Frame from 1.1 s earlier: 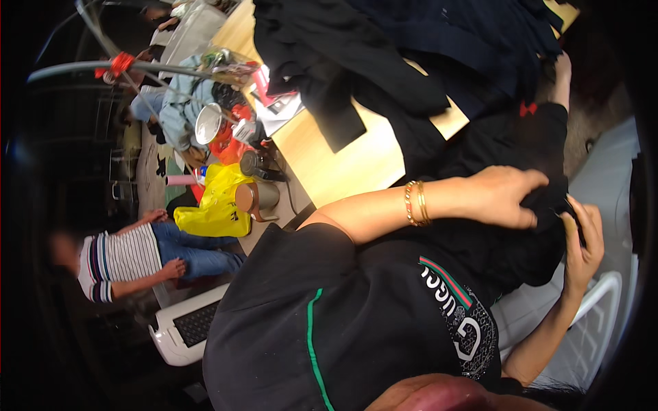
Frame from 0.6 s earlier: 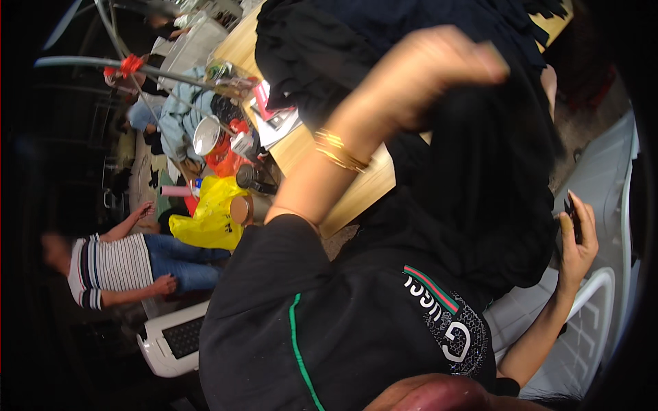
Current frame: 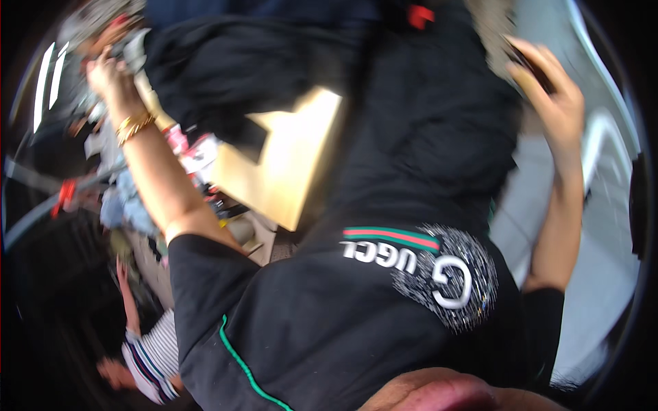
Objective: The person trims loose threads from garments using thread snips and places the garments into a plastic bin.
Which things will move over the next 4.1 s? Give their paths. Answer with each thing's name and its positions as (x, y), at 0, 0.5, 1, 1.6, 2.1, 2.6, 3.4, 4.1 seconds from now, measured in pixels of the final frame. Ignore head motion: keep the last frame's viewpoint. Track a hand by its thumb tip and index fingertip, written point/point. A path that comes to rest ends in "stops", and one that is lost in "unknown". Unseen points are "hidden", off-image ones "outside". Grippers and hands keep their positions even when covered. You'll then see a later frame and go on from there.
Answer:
black thread snips: (531, 68) hidden hidden (493, 80) (490, 70) (536, 65) (517, 51) (483, 65)
black garment: (437, 123) (471, 130) (445, 128) (444, 126) (445, 127) (470, 105) (464, 108) (466, 114)
left hand: (122, 43)/(125, 40) (471, 122)/(466, 90) (391, 88)/(369, 71) (508, 188)/(522, 172) (399, 74)/(401, 80) (427, 47)/(445, 55) (420, 46)/(428, 43) (442, 39)/(455, 22)
right hand: (510, 73)/(507, 45) (522, 52)/(518, 31) (524, 59)/(516, 34) (468, 98)/(463, 64) (470, 79)/(470, 79) (520, 72)/(504, 54) (512, 61)/(506, 39) (480, 78)/(473, 44)

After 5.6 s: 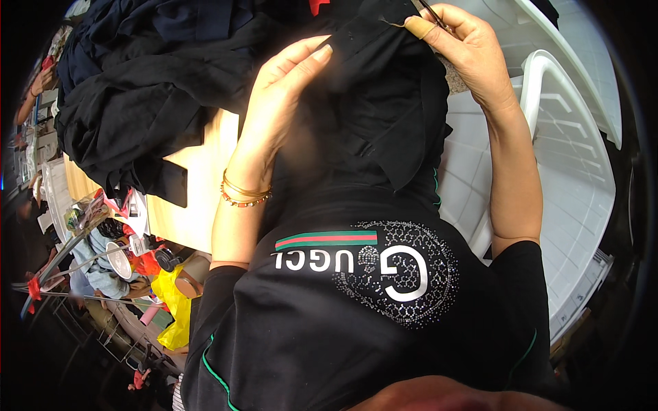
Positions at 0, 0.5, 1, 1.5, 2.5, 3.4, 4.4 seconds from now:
black thread snips: (433, 15) (399, 43) (382, 42) (409, 33) (379, 61) (422, 32) (433, 26)
black garment: (375, 98) (376, 107) (377, 112) (381, 112) (376, 123) (357, 72) (359, 100)
left hand: (328, 54)/(336, 39) (335, 43)/(346, 31) (344, 41)/(353, 32) (352, 50)/(357, 36) (339, 66)/(350, 54) (390, 112)/(376, 92) (75, 106)/(62, 100)
right hand: (410, 26)/(412, 28) (395, 53)/(383, 13) (393, 52)/(392, 28) (379, 46)/(385, 51) (380, 69)/(374, 43) (416, 38)/(400, 17) (415, 32)/(407, 1)

